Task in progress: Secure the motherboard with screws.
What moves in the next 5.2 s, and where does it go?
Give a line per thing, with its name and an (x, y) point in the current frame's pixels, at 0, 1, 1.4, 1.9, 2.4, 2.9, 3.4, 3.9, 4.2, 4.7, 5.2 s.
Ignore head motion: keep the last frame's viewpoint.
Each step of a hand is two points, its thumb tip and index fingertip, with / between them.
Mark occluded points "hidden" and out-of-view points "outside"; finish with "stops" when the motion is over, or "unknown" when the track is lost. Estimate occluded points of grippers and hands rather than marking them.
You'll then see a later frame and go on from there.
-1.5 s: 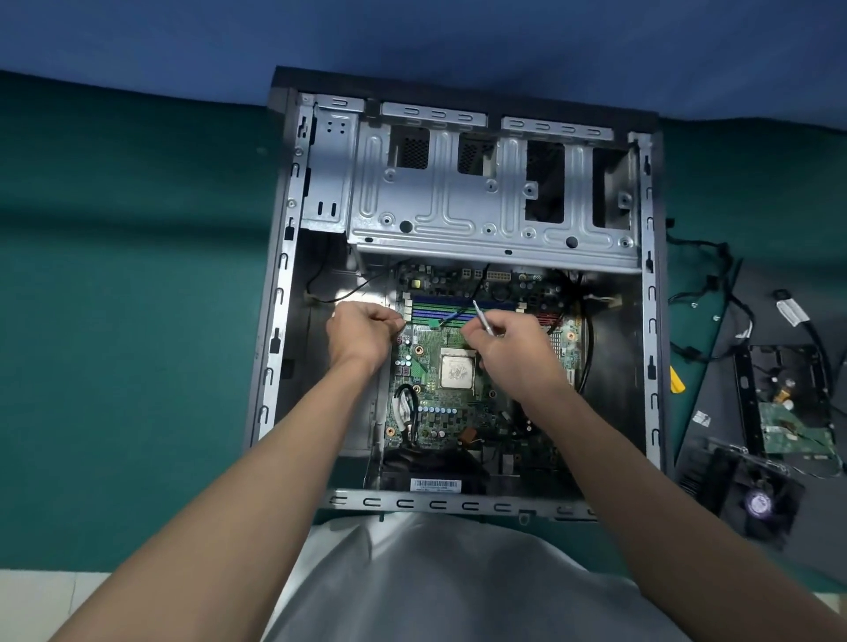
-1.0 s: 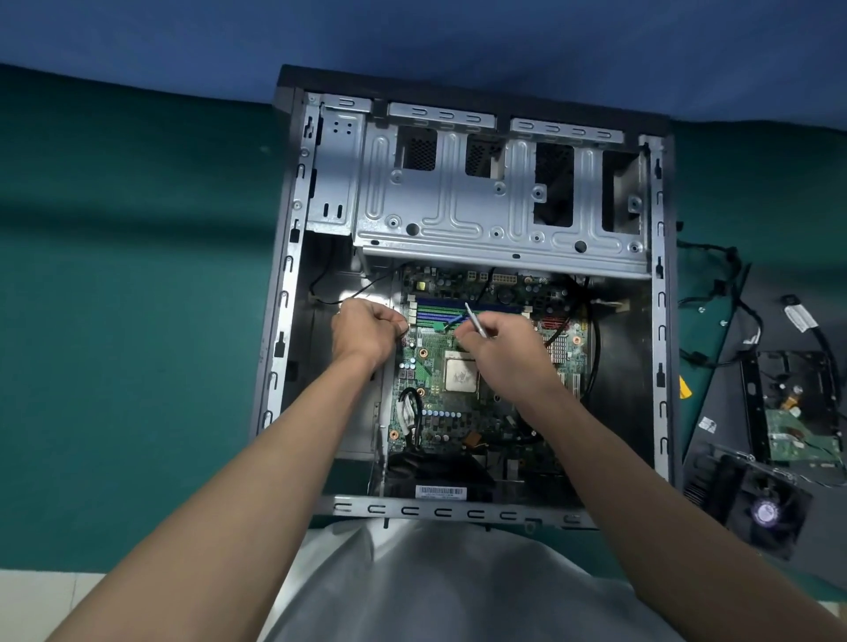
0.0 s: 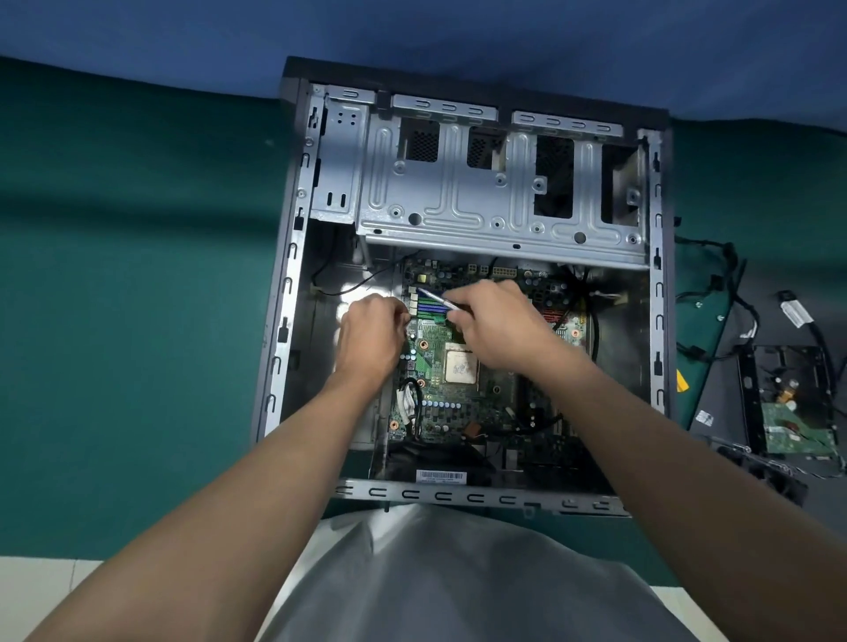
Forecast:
slim silver screwdriver: (441, 300) hidden hidden hidden hidden hidden (400, 304) (399, 307) stops
left hand: (400, 313)/(402, 310) (395, 316)/(400, 324) (398, 315)/(401, 316) (395, 325)/(394, 325) (389, 316)/(396, 318) (383, 324)/(395, 333) (391, 317)/(398, 317) (390, 318)/(399, 314) (383, 326)/(396, 324) (383, 322)/(392, 318) (384, 319)/(388, 314)
right hand: (450, 309)/(443, 303) (422, 302)/(424, 309) (416, 303)/(426, 305) (422, 298)/(423, 304) (425, 298)/(423, 305) (410, 314)/(414, 311) (401, 302)/(419, 302) (405, 284)/(411, 292) (404, 293)/(402, 290) (404, 284)/(411, 293) (392, 290)/(409, 280)

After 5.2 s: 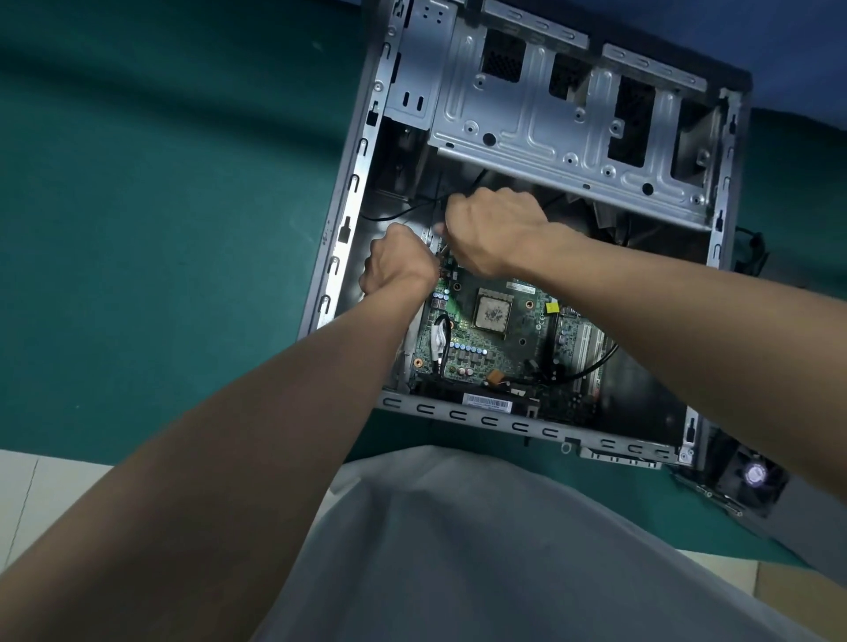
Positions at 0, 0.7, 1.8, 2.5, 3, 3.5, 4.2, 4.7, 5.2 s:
slim silver screwdriver: (443, 244) (442, 243) (441, 242) (442, 241) hidden hidden (499, 249) (790, 317) (641, 361)
left hand: (420, 254)/(424, 251) (418, 255)/(422, 248) (416, 255)/(422, 250) (413, 256)/(420, 249) (414, 254)/(419, 249) (407, 254)/(411, 248) (447, 259)/(438, 236) (575, 321)/(553, 304) (578, 303)/(559, 299)
right hand: (443, 219)/(457, 213) (448, 217)/(455, 218) (455, 213)/(455, 212) (453, 212)/(455, 210) (441, 215)/(450, 214) (440, 231)/(459, 241) (507, 265)/(511, 267) (749, 333)/(760, 331) (639, 379)/(636, 380)

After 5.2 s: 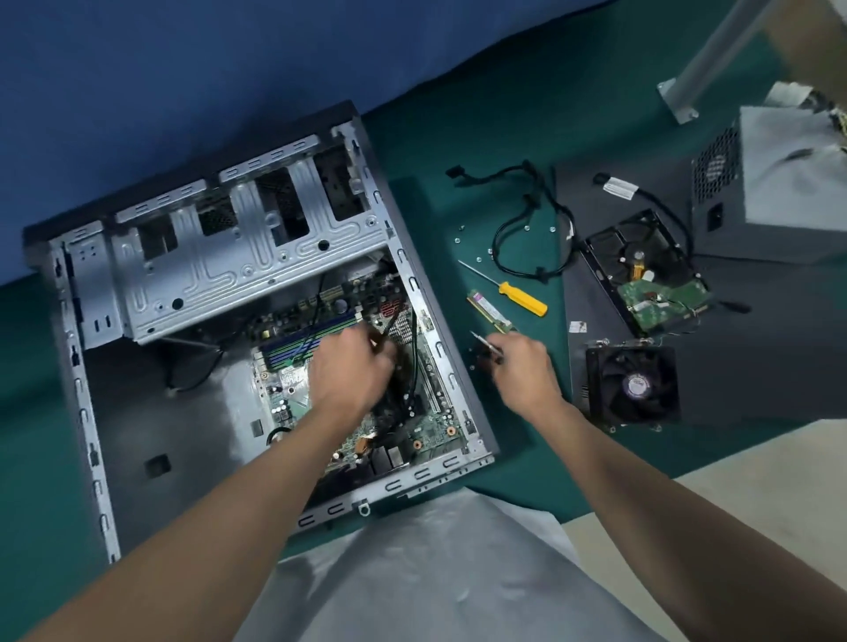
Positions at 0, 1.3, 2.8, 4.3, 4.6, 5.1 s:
slim silver screwdriver: (487, 344) (400, 250) (419, 245) hidden hidden hidden
left hand: (385, 342)/(371, 348) (352, 293)/(358, 288) (362, 344)/(361, 328) (370, 335)/(370, 326) (374, 337)/(373, 323) (373, 334)/(374, 320)
right hand: (499, 359)/(491, 365) (355, 275)/(359, 277) (406, 233)/(427, 277) (373, 345)/(373, 335) (379, 331)/(379, 325) (376, 320)/(376, 321)

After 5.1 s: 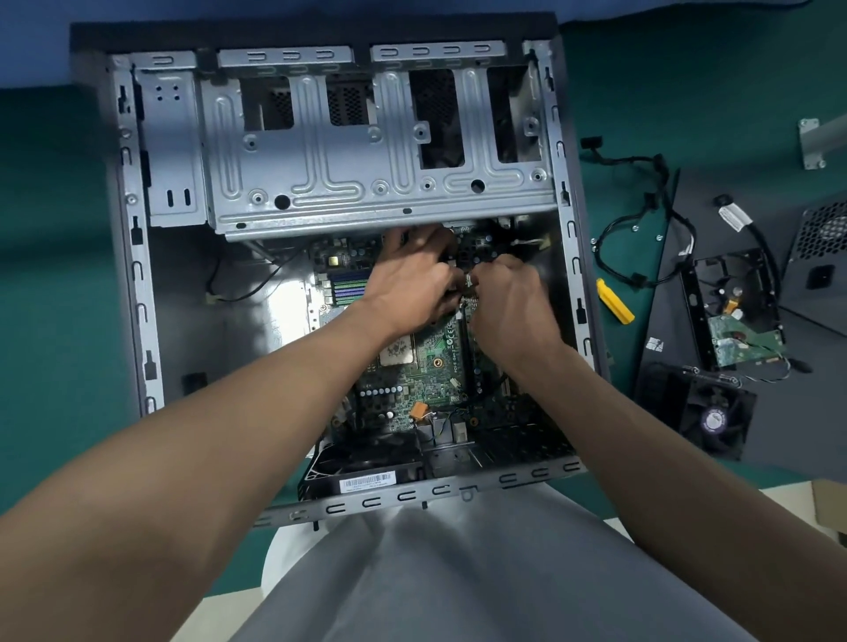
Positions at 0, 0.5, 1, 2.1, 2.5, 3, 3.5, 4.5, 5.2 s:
left hand: (457, 295)/(459, 280) (451, 297)/(443, 275) (443, 296)/(447, 277) (398, 348)/(413, 291) (405, 334)/(402, 275) stops
right hand: (484, 285)/(477, 285) (472, 279)/(469, 254) (475, 277)/(470, 251) (475, 268)/(469, 260) (476, 269)/(466, 258) (474, 260)/(471, 261) (463, 253)/(472, 255) (465, 260)/(464, 266) (453, 268)/(454, 260)

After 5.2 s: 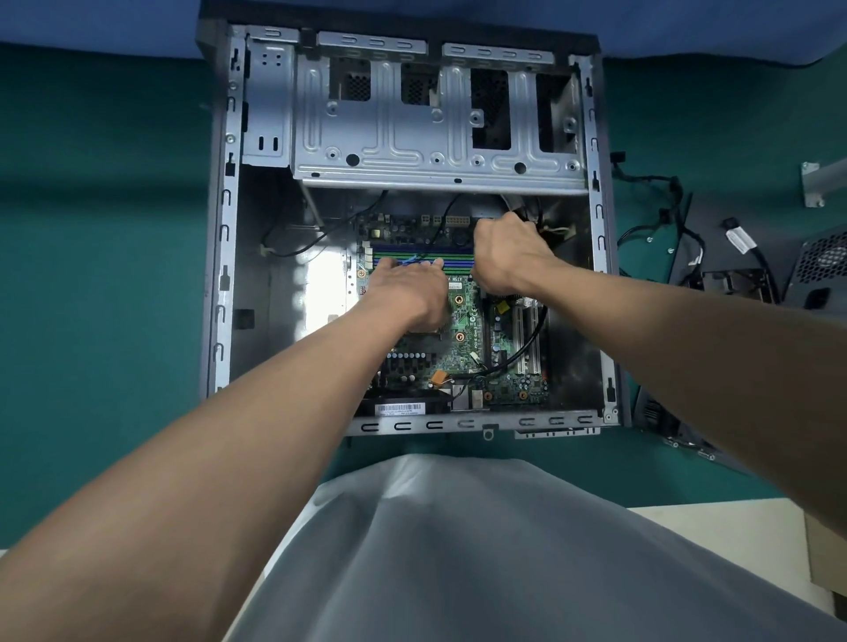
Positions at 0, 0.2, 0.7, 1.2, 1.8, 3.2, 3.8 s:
slim silver screwdriver: hidden hidden (651, 237) (606, 304) (567, 318) (658, 218) (561, 258)
black case cable with orange connector: (541, 320) (541, 320) (541, 320) (541, 320) (541, 320) (409, 277) hidden
left hand: (440, 304)/(439, 253) (441, 305)/(439, 252) (472, 302)/(453, 293) (515, 300)/(483, 305) (510, 298)/(500, 287) (391, 261)/(390, 261) (516, 255)/(522, 257)
right hand: (487, 245)/(486, 241) (492, 248)/(489, 244) (671, 246)/(643, 263) (615, 326)/(609, 304) (598, 331)/(573, 334) (587, 233)/(587, 239) (512, 266)/(511, 261)

